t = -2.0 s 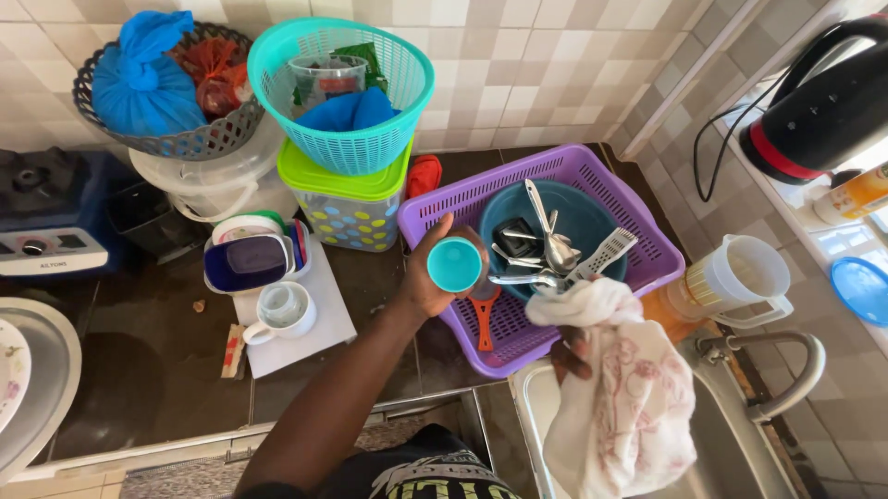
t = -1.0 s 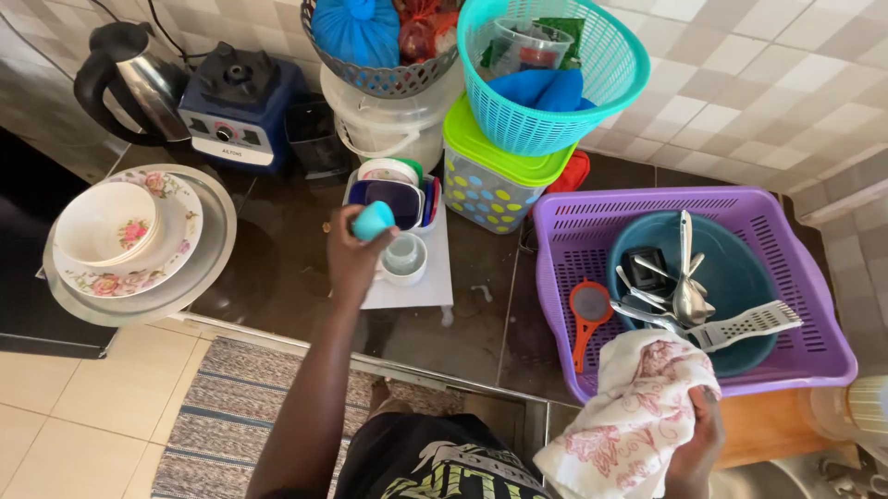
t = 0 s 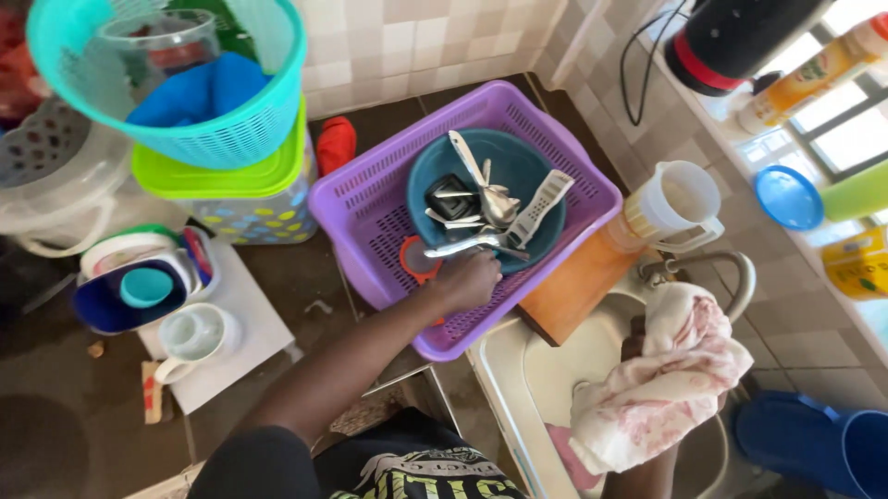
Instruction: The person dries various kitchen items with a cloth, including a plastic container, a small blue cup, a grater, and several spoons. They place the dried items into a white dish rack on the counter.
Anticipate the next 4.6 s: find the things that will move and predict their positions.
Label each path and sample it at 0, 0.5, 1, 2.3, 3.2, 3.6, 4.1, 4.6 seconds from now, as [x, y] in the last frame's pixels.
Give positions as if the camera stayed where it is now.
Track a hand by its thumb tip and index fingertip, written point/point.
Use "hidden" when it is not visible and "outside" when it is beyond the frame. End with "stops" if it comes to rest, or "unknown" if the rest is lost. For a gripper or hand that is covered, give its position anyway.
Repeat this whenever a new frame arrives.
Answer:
white cloth with pink print: hidden hidden hidden [470, 279] [450, 351] [452, 331] [440, 402] [465, 333]
teal plastic bottle ring: hidden [487, 252] [466, 228] [469, 262] [442, 304] [447, 307] [428, 270] [445, 291]
left hand: [497, 274]/[489, 274] [486, 261]/[485, 255] [459, 208]/[464, 216] [464, 268]/[468, 268] [433, 334]/[429, 321] [438, 333]/[438, 321] [415, 294]/[412, 286] [416, 284]/[432, 282]

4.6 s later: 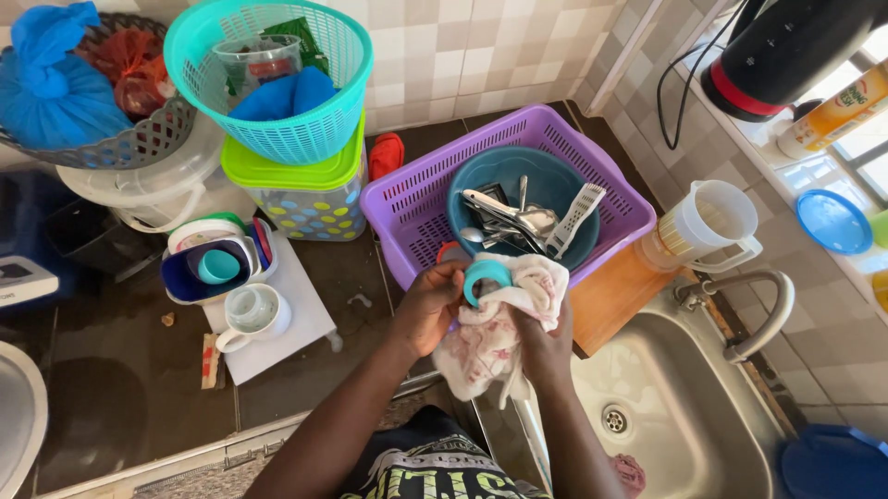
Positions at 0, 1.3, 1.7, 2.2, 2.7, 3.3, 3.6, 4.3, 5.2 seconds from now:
white cloth with pink print: [502, 322] [481, 326] [497, 384] [469, 353] [518, 363] [428, 367] [513, 355] [617, 365] [628, 297]
teal plastic bottle ring: [486, 281] [488, 282] [481, 314] [468, 303] [416, 287] [387, 300] [227, 261] stops
small metal spoon: [477, 236] [477, 236] [477, 236] [477, 236] [477, 236] [477, 236] [477, 236] [477, 236] [486, 212]
left hand: [460, 272]/[474, 273] [486, 262]/[478, 293] [481, 326]/[473, 306] [464, 293]/[469, 308] [395, 259]/[441, 284] [377, 298]/[378, 288] [255, 264]/[219, 255] [444, 266]/[439, 264] [476, 219]/[482, 213]
right hand: [517, 302]/[531, 274] [474, 336]/[482, 311] [504, 323]/[496, 326] [464, 356]/[470, 324] [535, 327]/[520, 319] [449, 323]/[436, 308] [538, 308]/[522, 297] [661, 333]/[647, 316] [648, 291]/[661, 263]

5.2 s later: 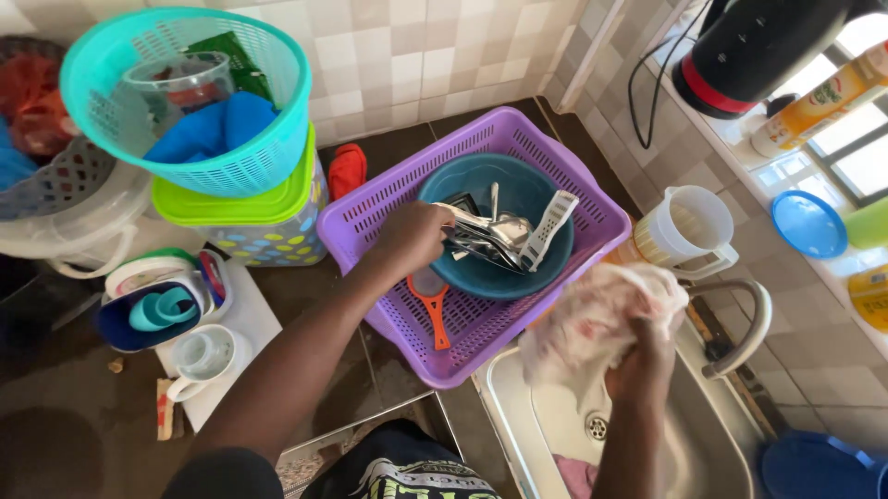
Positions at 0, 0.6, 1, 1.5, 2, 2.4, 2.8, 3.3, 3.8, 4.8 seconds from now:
white cloth with pink print: [604, 322] [465, 316] [461, 326] [432, 327] [445, 335] [482, 331] [504, 334] [472, 336] [500, 320] [509, 324]
small metal spoon: [451, 233] [409, 268] [417, 253] [302, 241] [419, 332] [445, 340] [444, 327] [425, 300] [407, 276] hidden
left hand: [441, 240]/[447, 233] [420, 272]/[420, 262] [444, 268]/[445, 268] [317, 260]/[333, 274] [426, 343]/[426, 349] [437, 361]/[440, 354] [417, 358]/[421, 351] [424, 350]/[428, 348] [401, 310]/[410, 326] [304, 294]/[301, 294]
right hand: [624, 316]/[638, 283] [449, 316]/[460, 271] [450, 311]/[457, 277] [426, 319]/[432, 273] [430, 327]/[444, 286] [475, 316]/[497, 284] [499, 341]/[526, 291] [466, 322]/[488, 278] [511, 296]/[525, 270] [512, 300]/[516, 274]

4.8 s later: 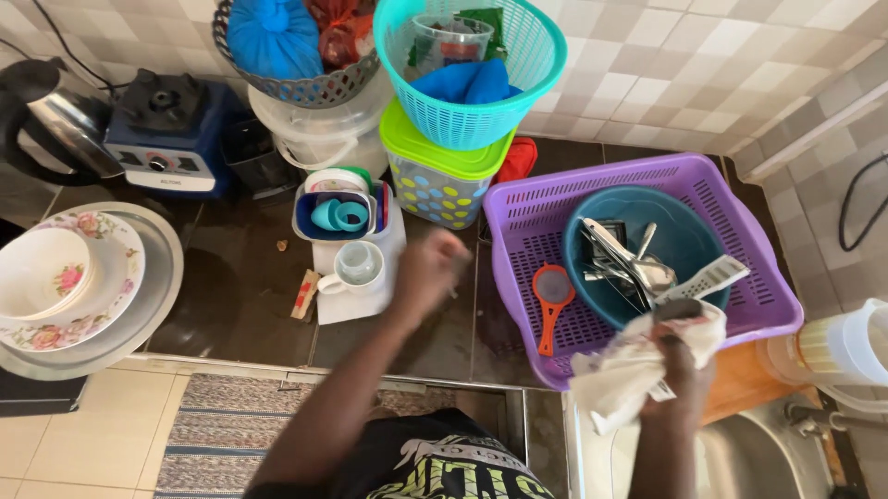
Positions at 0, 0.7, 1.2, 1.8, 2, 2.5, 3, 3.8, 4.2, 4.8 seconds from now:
small teal cup: [326, 215] [326, 215] [326, 215] [319, 204] [315, 198] [291, 193] [312, 201] [341, 212] stops
white cloth with pink print: [645, 360] [614, 357] [606, 357] [602, 358] [599, 362] [593, 354] [595, 357] [611, 356] [567, 351] [581, 290]
teal plastic bottle ring: [351, 216] [351, 216] [351, 216] [336, 197] [329, 186] [274, 177] [345, 210] [419, 311] stops
navy blue plastic container: [333, 215] [333, 215] [332, 204] [327, 195] [318, 184] [267, 186] [300, 188] [357, 311] [408, 318] [380, 330]
left hand: [463, 253]/[458, 252] [296, 197]/[299, 187] [291, 188]/[296, 177] [295, 191]/[294, 180] [291, 189]/[280, 187] [303, 208]/[264, 218] [334, 225]/[303, 215] [317, 315]/[325, 295] [380, 311]/[384, 309] [347, 332]/[354, 327]
right hand: [659, 340]/[671, 317] [630, 331]/[641, 308] [618, 331]/[628, 308] [614, 333]/[627, 309] [613, 332]/[624, 308] [606, 323]/[617, 299] [605, 329]/[619, 307] [622, 324]/[626, 307] [576, 323]/[577, 303] [554, 289]/[581, 233]

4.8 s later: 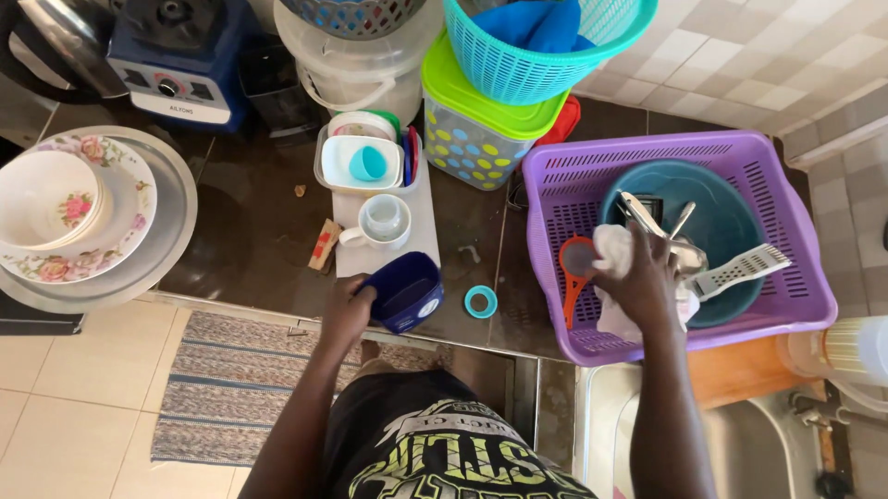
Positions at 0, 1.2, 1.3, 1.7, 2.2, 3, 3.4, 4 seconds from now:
teal plastic bottle ring: [480, 301] [515, 263] [524, 268] [668, 273] [666, 249] [390, 160] stops
navy blue plastic container: [404, 291] [374, 266] [378, 270] [370, 277] [375, 275] [341, 293] [407, 294] [449, 231]
left hand: [370, 289]/[377, 285] [342, 256]/[353, 242] [346, 259]/[357, 247] [339, 268]/[351, 251] [339, 274]/[346, 262] [296, 297]/[309, 292] [368, 270]/[371, 265] [367, 243]/[365, 254]
right hand: [594, 274]/[635, 220] [547, 269]/[512, 251] [561, 274]/[523, 253] [657, 273]/[678, 254] [650, 247]/[662, 232] [385, 193]/[393, 155] [406, 326]/[410, 245] [425, 248]/[483, 216]

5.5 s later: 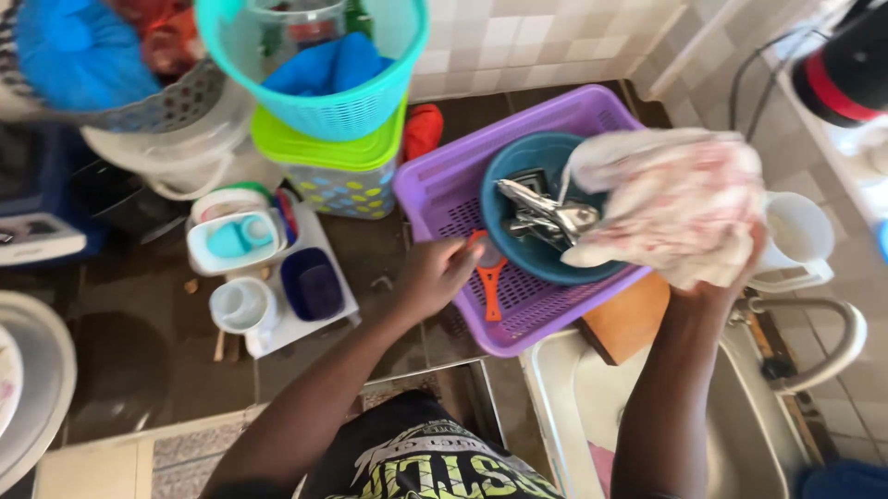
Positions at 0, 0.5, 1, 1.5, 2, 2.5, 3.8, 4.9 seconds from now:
white cloth with pink print: [669, 205] [738, 262] [715, 269] [645, 205] [545, 224] [576, 217] [557, 242] [518, 331]
large metal serving spoon: [566, 215] [566, 215] [578, 209] [578, 174] [561, 185] [542, 224] [582, 178] [499, 192]
left hand: [478, 254]/[462, 265] [556, 211]/[546, 209] [551, 202]/[552, 205] [547, 200]/[547, 192] [519, 237]/[517, 220] [520, 242]/[516, 228] [540, 279]/[538, 270] [510, 230]/[520, 243]
right hand: [740, 202]/[719, 184] [761, 250]/[772, 225] [784, 278]/[760, 237] [629, 215]/[647, 195] [545, 213]/[573, 180] [580, 199]/[605, 170] [559, 234]/[560, 221] [490, 328]/[476, 303]

